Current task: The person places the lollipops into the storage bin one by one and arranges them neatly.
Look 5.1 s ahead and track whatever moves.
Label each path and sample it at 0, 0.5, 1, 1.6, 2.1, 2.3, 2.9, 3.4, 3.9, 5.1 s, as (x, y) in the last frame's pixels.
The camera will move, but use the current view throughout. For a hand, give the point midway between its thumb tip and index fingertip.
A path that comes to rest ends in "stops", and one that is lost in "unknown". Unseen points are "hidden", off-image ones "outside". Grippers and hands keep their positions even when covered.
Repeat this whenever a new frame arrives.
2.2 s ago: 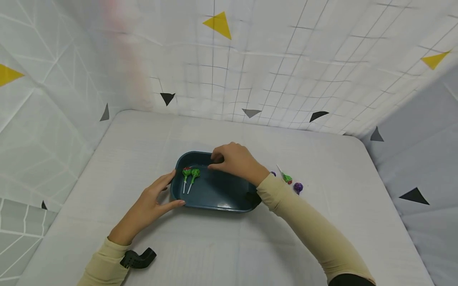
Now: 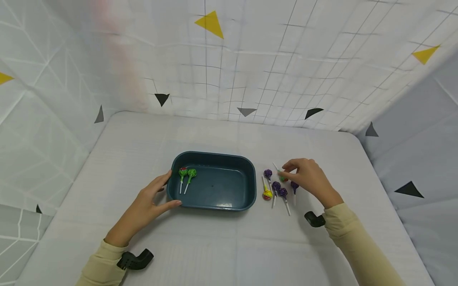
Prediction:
green lollipop: (282, 176) (282, 176) (282, 174) (283, 170) (280, 169) (278, 167) (274, 159) (269, 159) (269, 157) (257, 160)
right hand: (286, 173) (290, 178) (289, 176) (291, 170) (289, 168) (287, 166) (279, 159) (274, 157) (274, 154) (261, 158)

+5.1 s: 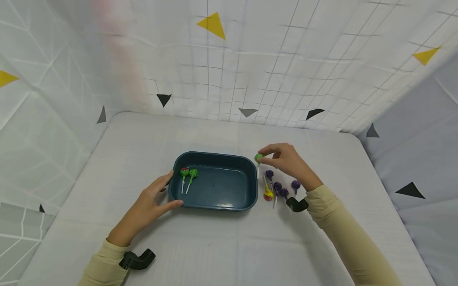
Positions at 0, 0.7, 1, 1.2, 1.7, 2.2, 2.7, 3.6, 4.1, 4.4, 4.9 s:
green lollipop: (258, 160) (248, 162) (243, 162) (240, 163) (233, 164) (226, 165) (218, 165) (208, 170) (204, 173) (202, 174) (199, 175)
right hand: (263, 158) (251, 160) (247, 160) (244, 160) (237, 161) (229, 162) (222, 162) (212, 167) (208, 171) (205, 173) (203, 173)

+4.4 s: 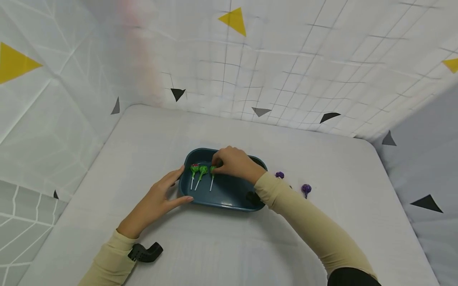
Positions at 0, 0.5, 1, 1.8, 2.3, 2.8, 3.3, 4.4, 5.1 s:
right hand: (216, 171) (214, 171) (214, 172) (214, 172) (216, 171) (224, 164) (237, 159) (273, 166) (283, 174)

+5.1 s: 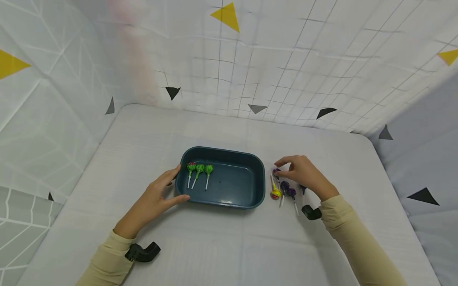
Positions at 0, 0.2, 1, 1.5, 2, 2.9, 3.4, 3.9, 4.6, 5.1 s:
purple lollipop: (276, 173) (277, 173) (277, 174) (278, 173) (278, 171) (276, 166) (274, 164) (267, 163) (255, 162) (249, 164)
right hand: (280, 171) (281, 173) (281, 173) (281, 172) (283, 170) (280, 165) (278, 163) (271, 162) (258, 162) (251, 164)

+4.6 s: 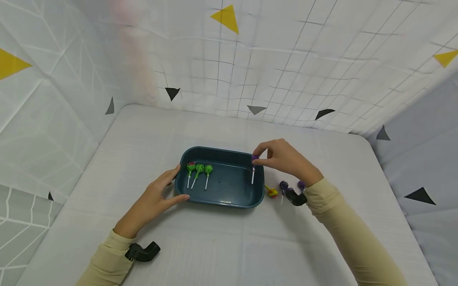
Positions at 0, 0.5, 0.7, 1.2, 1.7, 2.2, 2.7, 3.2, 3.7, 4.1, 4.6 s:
purple lollipop: (254, 163) (248, 164) (245, 165) (238, 166) (232, 167) (228, 168) (223, 169) (218, 170) (216, 171) stops
right hand: (257, 162) (251, 164) (248, 164) (241, 165) (236, 166) (231, 168) (227, 167) (223, 168) (220, 169) stops

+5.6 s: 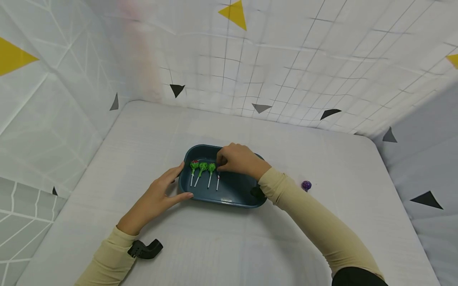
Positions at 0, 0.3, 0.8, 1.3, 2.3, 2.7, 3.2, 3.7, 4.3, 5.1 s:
right hand: (223, 169) (223, 169) (225, 167) (228, 164) (246, 162) (264, 164) (283, 171) (291, 180) (291, 186) (290, 186)

